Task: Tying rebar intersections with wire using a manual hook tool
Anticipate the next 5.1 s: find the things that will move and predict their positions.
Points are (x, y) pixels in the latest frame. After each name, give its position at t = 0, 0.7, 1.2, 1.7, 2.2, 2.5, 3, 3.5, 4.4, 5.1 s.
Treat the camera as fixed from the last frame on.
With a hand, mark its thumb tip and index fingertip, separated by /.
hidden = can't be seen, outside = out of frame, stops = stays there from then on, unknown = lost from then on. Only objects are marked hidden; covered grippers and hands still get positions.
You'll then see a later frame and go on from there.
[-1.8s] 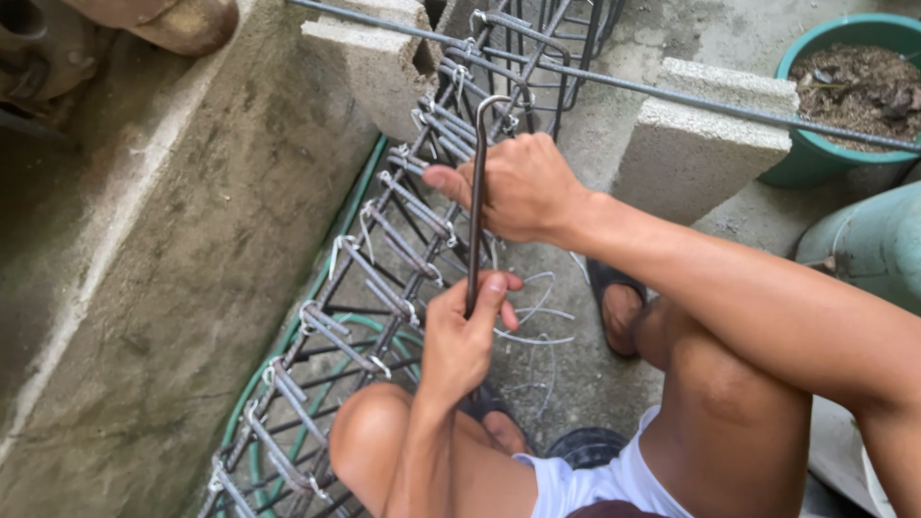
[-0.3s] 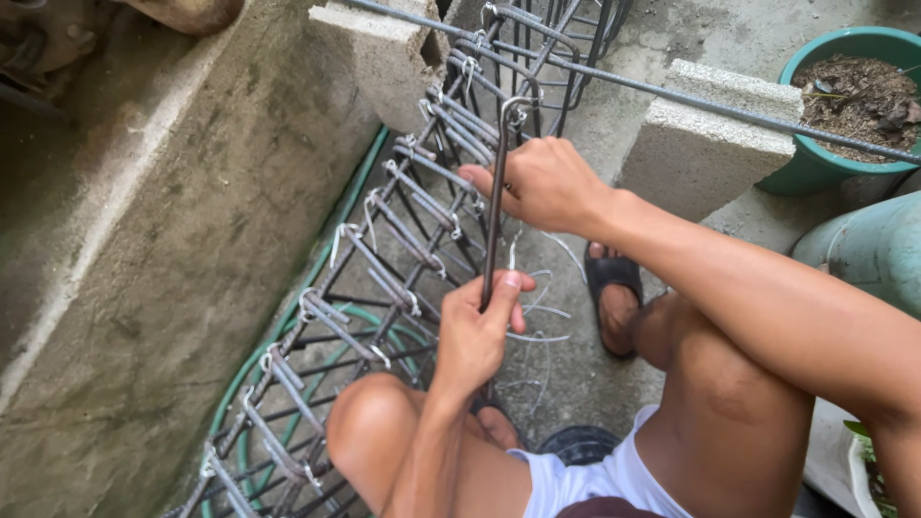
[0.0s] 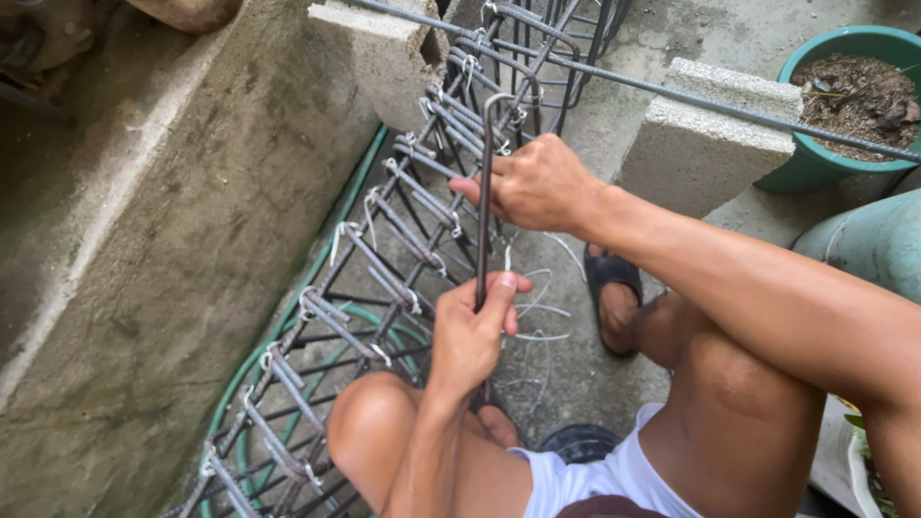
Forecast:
metal rebar tying hook: (482, 256) (433, 255) (426, 244) (422, 240) (421, 236) (441, 244) (426, 237) (462, 247) (407, 264) (416, 244)
short piece of tie wire: (509, 248) (493, 186) (478, 252) (462, 247) (461, 251) (476, 255) (493, 216) (501, 259) (443, 273) (543, 219)
left hand: (508, 283)/(527, 289) (472, 266)/(475, 250) (475, 262)/(475, 260) (468, 261)/(475, 263) (453, 260)/(479, 273) (472, 269)/(491, 281) (469, 254)/(466, 250) (490, 266)/(499, 265) (433, 270)/(452, 266) (438, 256)/(457, 252)
right hand: (467, 184)/(507, 194) (482, 191)/(471, 200) (493, 256)/(489, 248) (470, 241)/(470, 237) (468, 242)/(481, 240) (485, 248)/(499, 241) (515, 214)/(508, 218) (520, 259)/(510, 264) (454, 280)/(464, 313) (564, 217)/(560, 228)

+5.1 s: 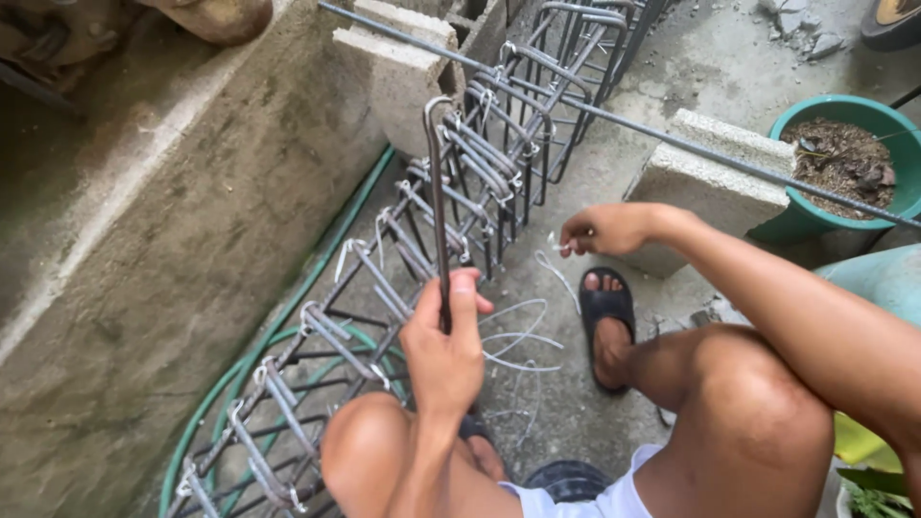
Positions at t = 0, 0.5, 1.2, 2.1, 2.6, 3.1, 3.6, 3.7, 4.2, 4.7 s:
metal rebar tying hook: (442, 266) (454, 263) (481, 277) (530, 320) (512, 322) (531, 278) (527, 285) (527, 287) (521, 287) (529, 283)
short piece of tie wire: (558, 245) (544, 219) (535, 214) (538, 250) (542, 249) (543, 251) (543, 250) (544, 249) (528, 238) (525, 254)
left hand: (463, 280)/(480, 276) (472, 291)/(482, 285) (500, 300)/(503, 295) (525, 353)/(521, 353) (515, 352)/(514, 349) (537, 302)/(525, 290) (533, 303)/(523, 297) (534, 304)/(522, 302) (526, 306)/(524, 298) (532, 294)/(537, 290)
right hand: (579, 244)/(574, 254) (558, 224)/(557, 213) (540, 215)/(550, 210) (532, 231)/(519, 221) (533, 231)/(523, 232) (533, 232)/(523, 236) (535, 233)/(524, 236) (535, 232)/(524, 235) (535, 243)/(525, 243) (533, 257)/(524, 258)

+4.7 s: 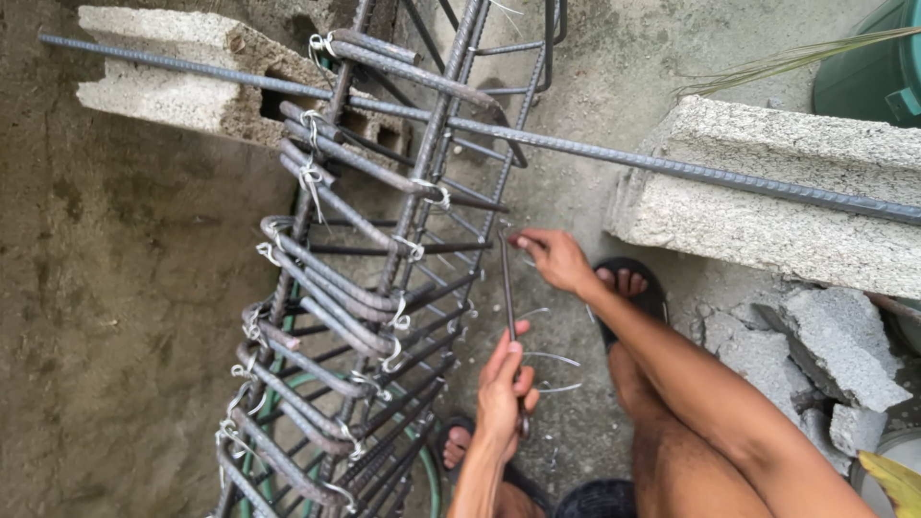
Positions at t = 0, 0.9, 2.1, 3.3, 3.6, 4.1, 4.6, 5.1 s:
metal rebar tying hook: (511, 324) (553, 335) (559, 331) (565, 323) (561, 321) (548, 323) (549, 326) (544, 335)
left hand: (515, 347)/(526, 325) (597, 400)/(568, 355) (597, 396)/(584, 385) (606, 410)/(613, 393) (616, 403)/(603, 399) (619, 392)/(577, 407) (616, 393)/(579, 416) (553, 390)/(570, 407)
right hand: (524, 243)/(515, 241) (512, 247)/(514, 260) (525, 231)/(517, 248) (524, 230)/(521, 251) (522, 231)/(520, 249) (511, 231)/(501, 251) (513, 227)/(510, 255) (515, 229)/(513, 253)

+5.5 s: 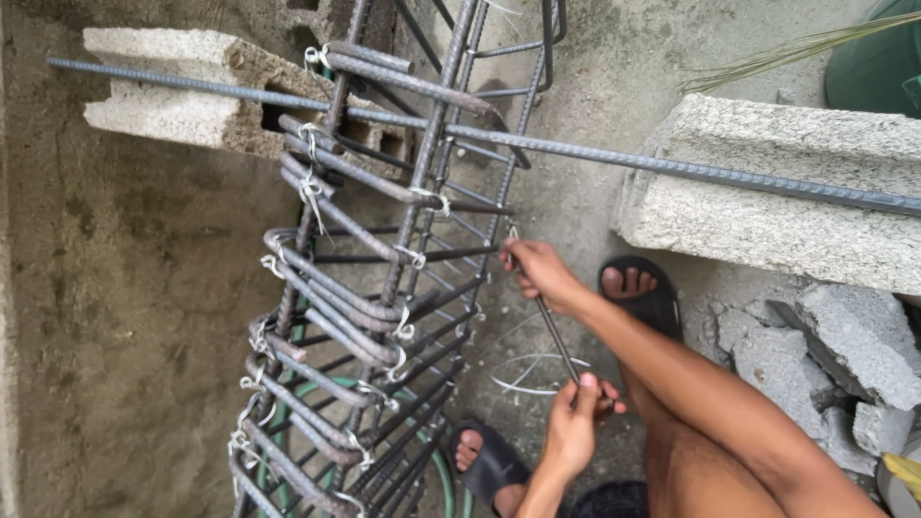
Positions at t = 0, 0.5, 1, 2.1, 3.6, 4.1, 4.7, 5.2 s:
metal rebar tying hook: (554, 331) (558, 331) (559, 324) (556, 334) (573, 329) (570, 326) (556, 334) (559, 333)
left hand: (586, 377)/(608, 393) (578, 395)/(613, 391) (609, 403)/(610, 399) (557, 375)/(597, 387) (604, 395)/(625, 391) (627, 390)/(617, 400) (613, 402)/(609, 391) (605, 393)/(618, 381)
right hand: (510, 241)/(504, 260) (520, 244)/(511, 259) (522, 240)/(509, 257) (523, 238)/(521, 245) (521, 248)/(518, 256) (515, 240)/(521, 260) (520, 239)/(507, 250) (517, 240)/(510, 249)

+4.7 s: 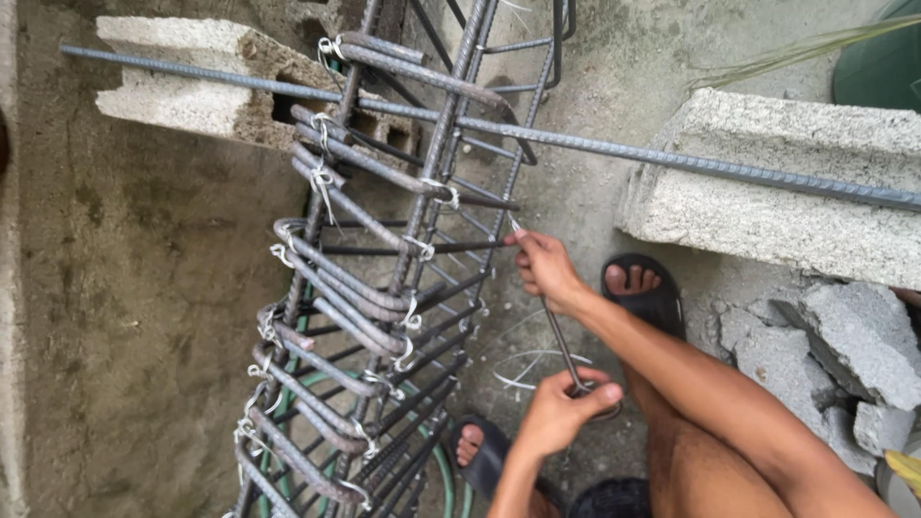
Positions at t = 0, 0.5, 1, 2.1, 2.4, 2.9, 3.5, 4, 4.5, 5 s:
left hand: (612, 397)/(608, 385) (605, 387)/(617, 375) (606, 389)/(611, 375) (584, 368)/(596, 400) (597, 398)/(615, 390) (627, 389)/(611, 395) (626, 383)/(589, 408) (615, 395)/(618, 378) (561, 394)/(575, 391) (600, 383)/(602, 387)

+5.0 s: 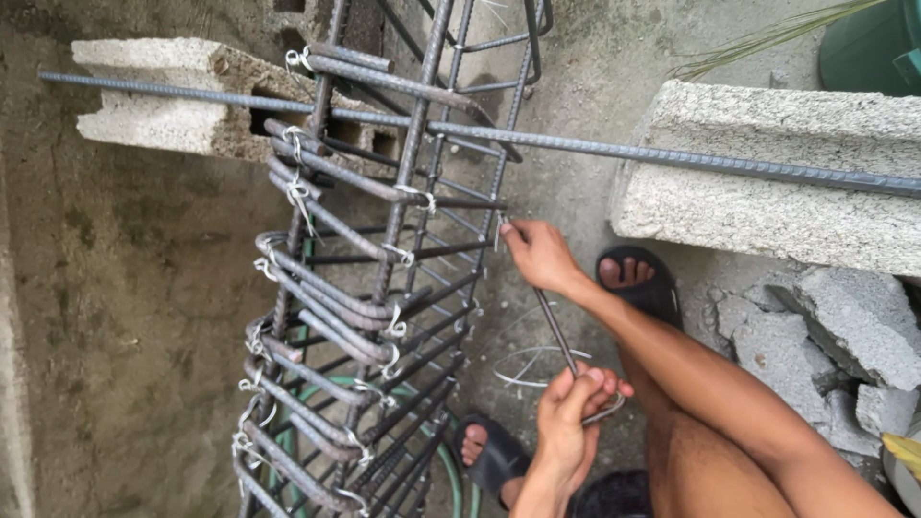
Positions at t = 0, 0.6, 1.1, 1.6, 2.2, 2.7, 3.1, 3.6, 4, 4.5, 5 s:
metal rebar tying hook: (554, 325) (555, 320) (554, 319) (552, 311) (553, 311) (551, 314) (546, 312) (539, 307) (543, 310) stops
short piece of tie wire: (501, 230) (496, 230) (498, 229) (498, 226) (503, 220) (504, 220) (506, 216) (508, 213) hidden hidden hidden
left hand: (595, 378)/(598, 382) (599, 376)/(597, 385) (566, 369)/(585, 383) (569, 352)/(582, 387) (575, 342)/(584, 384) (578, 351)/(581, 387) (579, 352)/(580, 388) (571, 356)/(574, 393) (575, 360)/(573, 395) (580, 366)/(580, 395) (568, 356)/(582, 378)
right hand: (508, 230)/(510, 244) (511, 225)/(498, 242) (514, 224)/(501, 240) (515, 217)/(496, 232) (517, 217)/(497, 225) (517, 219)/(496, 229) (516, 220)/(498, 224) (512, 229)/(518, 203) (502, 238)/(488, 192) (481, 216)/(503, 211) (484, 209)/(498, 208)

